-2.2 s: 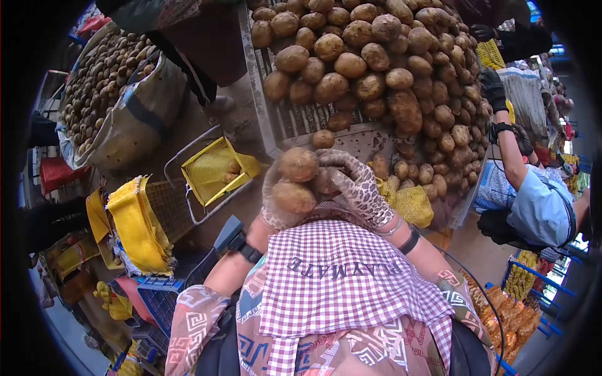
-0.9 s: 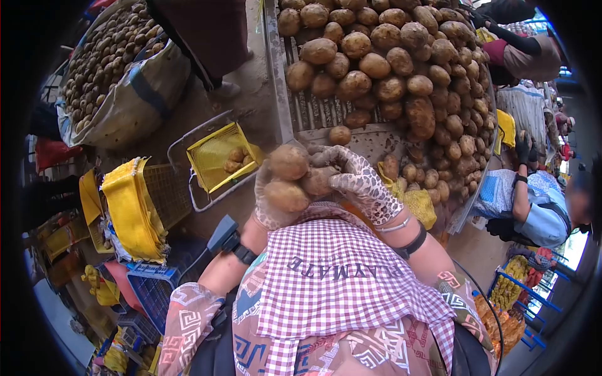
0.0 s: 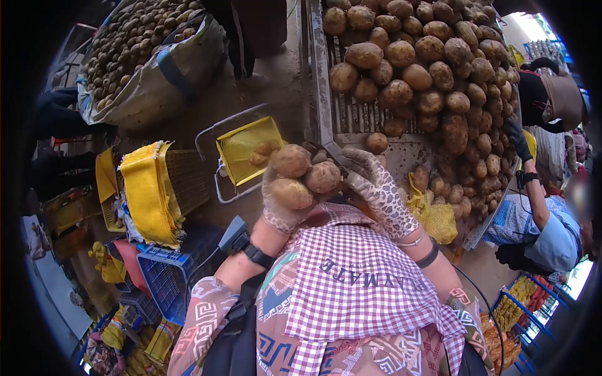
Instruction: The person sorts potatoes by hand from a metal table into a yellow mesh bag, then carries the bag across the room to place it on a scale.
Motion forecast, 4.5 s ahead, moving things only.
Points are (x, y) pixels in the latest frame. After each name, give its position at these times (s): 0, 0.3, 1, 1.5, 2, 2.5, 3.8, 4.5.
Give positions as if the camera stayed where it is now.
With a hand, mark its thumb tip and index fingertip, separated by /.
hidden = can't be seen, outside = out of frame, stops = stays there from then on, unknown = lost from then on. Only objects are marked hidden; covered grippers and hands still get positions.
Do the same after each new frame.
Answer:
crumpled yellow mesh bag: (434, 218) (434, 218) (422, 211) (422, 220) (414, 217) stops
round potato: (293, 161) (255, 138) hidden hidden hidden hidden hidden hidden
oval potato: (291, 194) (252, 162) hidden hidden hidden hidden hidden hidden
muddy potato: (324, 177) (270, 146) hidden hidden hidden hidden hidden hidden
pale oval potato: hidden hidden (473, 210) (468, 206) (445, 201) (451, 215) (300, 191) hidden
pale round potato: hidden hidden (456, 212) (456, 212) (455, 210) (453, 207) (291, 153) hidden
speckled potato: hidden hidden (454, 193) (454, 193) (454, 193) (468, 201) (319, 164) hidden
left hand: (266, 163)/(305, 149) (246, 143)/(247, 133) (415, 221)/(429, 204) (422, 220)/(421, 209) (445, 175)/(450, 189) (460, 197)/(458, 197) (275, 158)/(309, 142) (278, 137)/(279, 131)
right hand: (348, 173)/(344, 152) (430, 178)/(427, 173) (421, 217)/(423, 205) (466, 203)/(474, 206) (455, 214)/(465, 203) (472, 202)/(475, 193) (439, 180)/(436, 171) (471, 209)/(486, 205)

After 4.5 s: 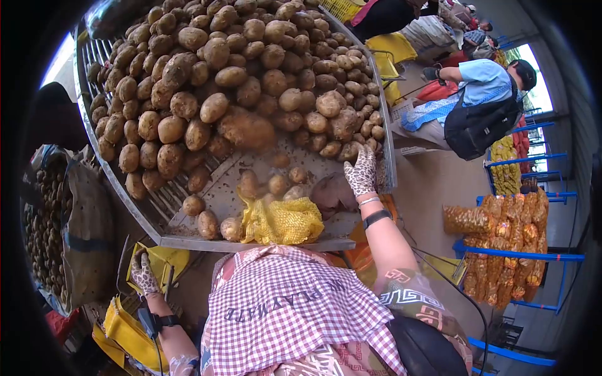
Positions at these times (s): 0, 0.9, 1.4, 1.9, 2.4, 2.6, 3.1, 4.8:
dark muddy potato: hidden (274, 196) (257, 211) (264, 213) (257, 224) (236, 239) (175, 300) hidden
large patchy potato: (345, 124) (345, 124) (353, 138) (348, 156) (287, 192) (258, 202) (165, 267) hidden
round potato: (316, 122) (316, 122) (316, 122) (316, 122) (316, 122) (315, 122) (244, 177) hidden
left hand: (145, 255)/(144, 249) (251, 175)/(278, 177) (247, 181)/(278, 181) (257, 178)/(287, 175) (257, 189)/(284, 194) (231, 205)/(258, 202) (155, 286)/(169, 266) (235, 180)/(251, 174)
right hand: (347, 162)/(359, 144) (342, 135)/(362, 119) (375, 136)/(347, 130) (366, 157)/(351, 136) (329, 145)/(336, 129) (307, 135)/(322, 114) (251, 153)/(236, 168) (297, 130)/(292, 131)

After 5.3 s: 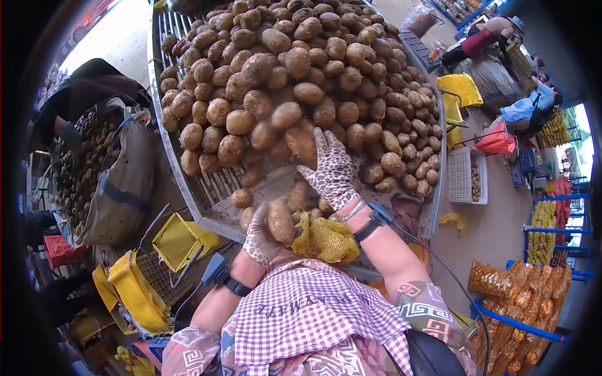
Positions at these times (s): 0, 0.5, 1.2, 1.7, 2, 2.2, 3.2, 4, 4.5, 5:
long oval potato: (280, 221) (250, 236) (276, 224) (231, 236) (192, 262) (181, 258) (190, 242) (197, 216) hidden hidden
very large lumpy potato: (303, 143) (331, 181) (403, 272) hidden hidden hidden hidden hidden hidden hidden
round muddy potato: hidden hidden hidden hidden (261, 133) (257, 140) (229, 208) (247, 221) (193, 239) (166, 253)
left hand: (262, 202)/(284, 199) (229, 222)/(252, 213) (264, 200)/(285, 207) (209, 222)/(235, 216) (171, 251)/(190, 239) (162, 256)/(176, 242) (184, 220)/(190, 212) (202, 205)/(208, 194) (167, 239)/(163, 229) (168, 263)/(170, 235)
right hand: (305, 168)/(320, 131) (349, 183)/(332, 174) (412, 272)/(419, 272) (305, 196)/(310, 173) (266, 151)/(255, 125) (259, 152)/(255, 125) (228, 180)/(224, 192) (253, 190)/(234, 200) (192, 242)/(196, 220) (170, 271)/(168, 239)

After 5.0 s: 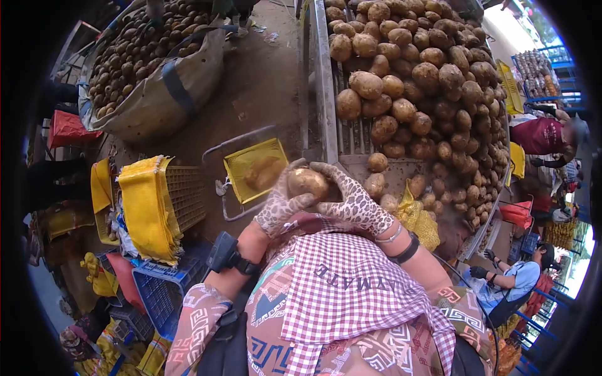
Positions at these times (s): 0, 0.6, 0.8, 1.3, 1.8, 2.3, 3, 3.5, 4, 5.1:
round muddy potato: (308, 183) (278, 170) hidden hidden hidden hidden hidden hidden hidden hidden
round brown potato: hidden (418, 121) (426, 136) (398, 174) (395, 164) (347, 170) hidden hidden hidden hidden
large round muddy potato: hidden hidden hidden (428, 146) (435, 150) (390, 170) (264, 185) hidden hidden hidden
smooth pale potato: hidden (412, 115) (412, 115) (412, 115) (412, 115) (412, 115) (412, 115) (412, 115) (421, 118) (285, 171)
brown oval potato: hidden (386, 130) (386, 130) (386, 130) (386, 130) (386, 130) (386, 130) (386, 130) (386, 130) (235, 179)
left hand: (311, 197)/(305, 164) (283, 170)/(279, 156) (371, 174)/(365, 151) (404, 176)/(396, 163) (395, 161)/(393, 157) (337, 163)/(355, 157) (241, 168)/(267, 165) (158, 89)/(176, 80) (388, 141)/(370, 118) (231, 173)/(236, 165)
right hand: (315, 208)/(313, 168) (413, 131)/(423, 108) (415, 144)/(437, 119) (424, 178)/(439, 158) (440, 159)/(430, 137) (416, 169)/(376, 163) (277, 194)/(286, 162) (380, 169)/(387, 159) (416, 116)/(424, 110) (278, 177)/(286, 159)

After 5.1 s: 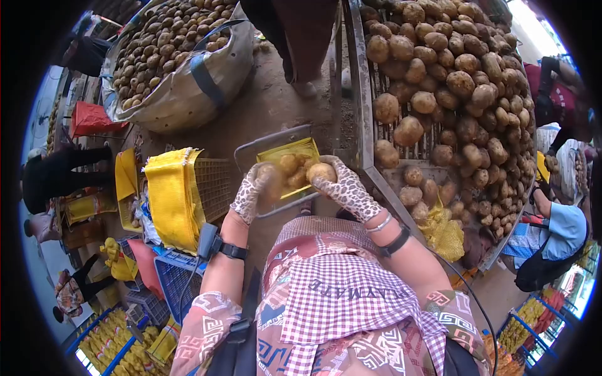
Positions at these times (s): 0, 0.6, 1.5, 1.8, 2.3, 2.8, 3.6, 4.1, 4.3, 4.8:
open yellow mesh bag: (290, 169) (290, 169) (294, 168) (293, 169) (295, 171) (295, 171) (290, 157) (268, 146) (270, 152) (282, 163)
oval potato: (387, 153) (387, 153) (387, 153) (385, 153) (320, 171) hidden hidden hidden hidden hidden
left hand: (266, 172)/(270, 163) (253, 182)/(253, 183) (270, 179)/(269, 177) (275, 182)/(275, 182) (279, 170)/(276, 176) (278, 177)/(277, 183) (268, 169)/(270, 175) (262, 157)/(270, 144) (263, 149)/(268, 132) (251, 148)/(253, 135)
right hand: (315, 180)/(322, 161) (388, 192)/(392, 183) (392, 168)/(406, 153) (379, 151)/(395, 147) (308, 172)/(332, 168) (254, 216)/(254, 212) (262, 228)/(267, 235) (262, 158)/(279, 170) (265, 168)/(262, 175) (265, 176)/(257, 176)

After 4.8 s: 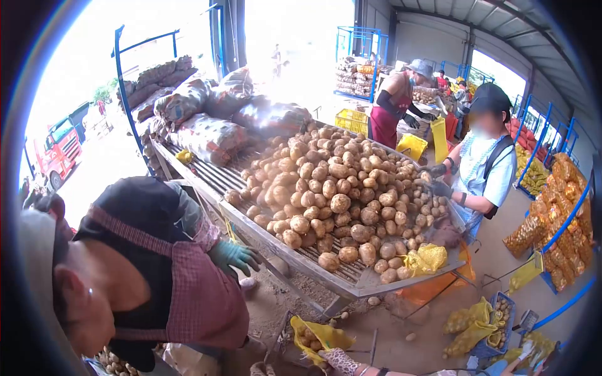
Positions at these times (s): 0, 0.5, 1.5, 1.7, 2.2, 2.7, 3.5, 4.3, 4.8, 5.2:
open yellow mesh bag: (318, 339) (315, 344) (318, 356) (324, 373) outside outside (491, 361) (480, 349) stops
left hand: (288, 354)/(280, 347) (282, 359)/(277, 354) outside outside/(289, 372) outside outside (476, 360)/(467, 362) (475, 337)/(472, 336) (443, 356)/(437, 355) outside/(426, 373)
right hand: (320, 352)/(316, 357) (327, 348)/(323, 353) outside outside outside outside (498, 375)/outside (473, 362)/(469, 366) (479, 362)/(473, 367) (474, 371)/(472, 373)

